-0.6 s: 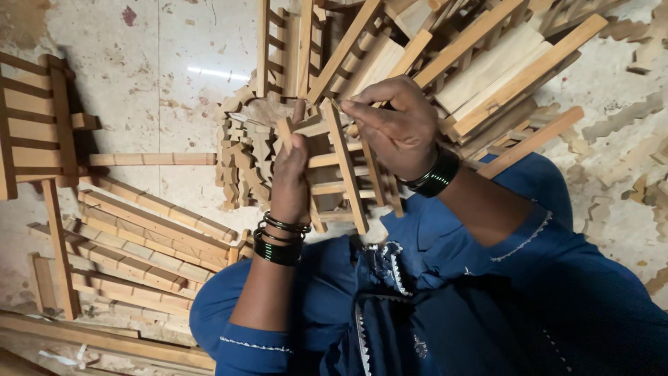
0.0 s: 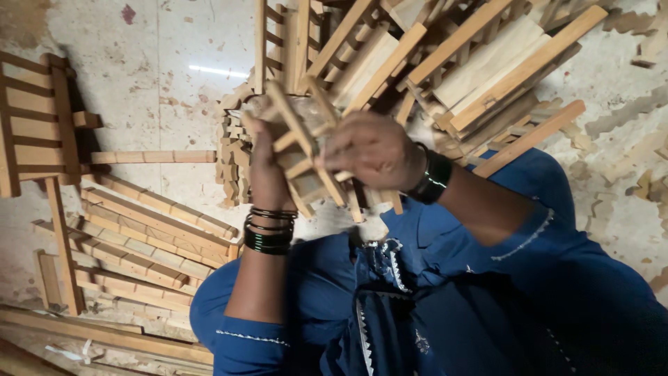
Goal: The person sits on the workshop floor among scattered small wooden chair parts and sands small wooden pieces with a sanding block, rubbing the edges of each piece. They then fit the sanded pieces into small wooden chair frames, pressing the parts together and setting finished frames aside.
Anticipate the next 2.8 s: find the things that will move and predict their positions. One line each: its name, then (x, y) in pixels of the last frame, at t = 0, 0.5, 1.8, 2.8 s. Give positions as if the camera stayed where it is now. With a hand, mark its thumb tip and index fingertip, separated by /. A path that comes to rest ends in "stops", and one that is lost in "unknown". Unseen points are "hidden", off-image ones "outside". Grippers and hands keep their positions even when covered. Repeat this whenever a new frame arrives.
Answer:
small wooden chair frame: (305, 144) (273, 125) (304, 134) (345, 157)
left hand: (260, 123)/(286, 105) (239, 123)/(243, 109) (280, 130)/(267, 116) (284, 131)/(311, 127)
right hand: (336, 156)/(324, 164) (359, 114)/(359, 111) (327, 180)/(311, 176) (359, 107)/(355, 104)

